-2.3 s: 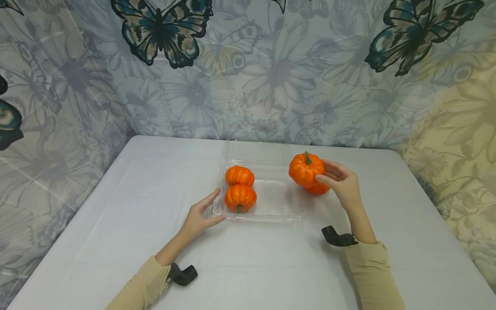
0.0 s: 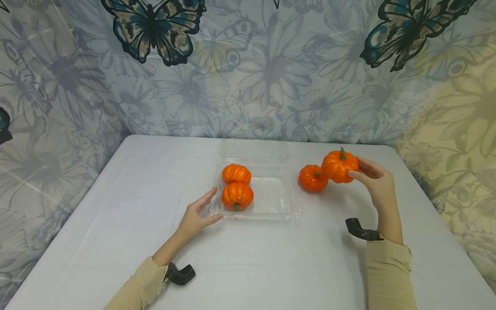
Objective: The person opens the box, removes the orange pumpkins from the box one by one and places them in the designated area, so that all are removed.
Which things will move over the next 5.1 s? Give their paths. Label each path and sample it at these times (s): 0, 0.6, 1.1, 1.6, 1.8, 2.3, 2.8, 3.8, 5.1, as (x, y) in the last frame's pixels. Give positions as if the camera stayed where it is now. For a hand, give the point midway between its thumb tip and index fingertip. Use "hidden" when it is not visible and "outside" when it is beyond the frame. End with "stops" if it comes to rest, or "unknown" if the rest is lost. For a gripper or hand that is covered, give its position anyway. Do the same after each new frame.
orange toy pumpkin: (339, 166) (346, 168) (347, 172) (347, 178) (347, 179) stops
right hand: (364, 167) (368, 171) (369, 174) (366, 180) (365, 180) (364, 181) (366, 182) (366, 179) (373, 167)

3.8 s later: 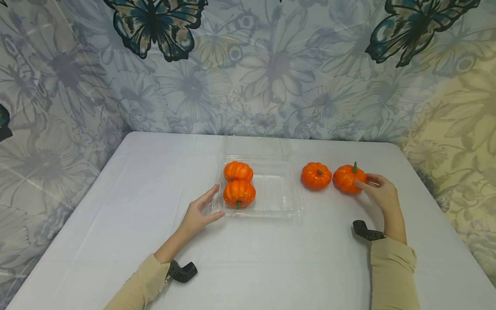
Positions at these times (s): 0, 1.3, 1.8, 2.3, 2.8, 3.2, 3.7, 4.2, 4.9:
right hand: (370, 177) (376, 165) (381, 156) (389, 152) (381, 153) (363, 157) (342, 163) (314, 168) (281, 181)

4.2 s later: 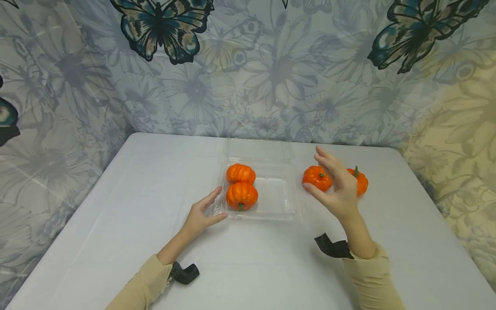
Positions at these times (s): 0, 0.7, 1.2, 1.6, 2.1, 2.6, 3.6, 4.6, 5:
right hand: (318, 171) (285, 184) (269, 186) (257, 186) (247, 196) stops

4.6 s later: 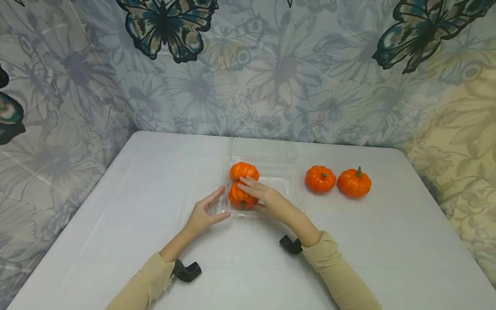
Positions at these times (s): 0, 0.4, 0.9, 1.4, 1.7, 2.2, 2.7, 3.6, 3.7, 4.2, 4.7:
orange toy pumpkin: (244, 195) (244, 195) (243, 193) (243, 190) (243, 191) (247, 189) (250, 189) (267, 194) (270, 194) (286, 196) (305, 195)
right hand: (251, 199) (252, 198) (253, 197) (255, 193) (256, 193) (262, 191) (266, 191) (284, 191) (287, 191) (305, 193) (325, 194)

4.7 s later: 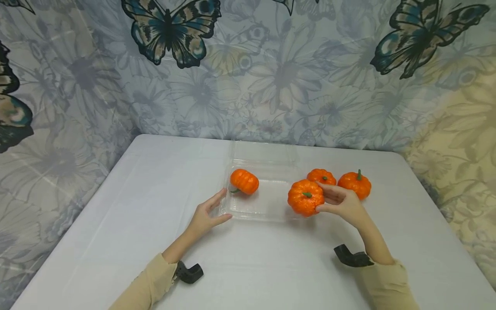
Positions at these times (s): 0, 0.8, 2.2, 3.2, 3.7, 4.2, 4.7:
orange toy pumpkin: (305, 197) (320, 198) (329, 204) (327, 211) stops
right hand: (325, 196) (339, 199) (347, 203) (344, 208) stops

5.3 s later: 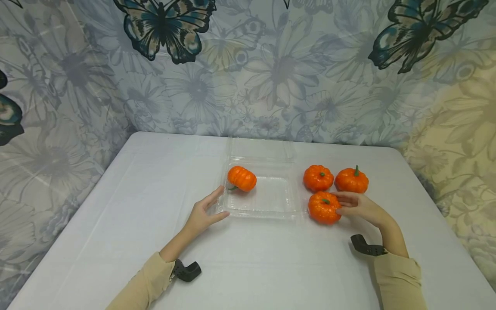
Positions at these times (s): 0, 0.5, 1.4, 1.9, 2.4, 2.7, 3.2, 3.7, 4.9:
right hand: (342, 202) (342, 202) (347, 189) (354, 178) (348, 177) (340, 180) (322, 179) (290, 176) (243, 187)

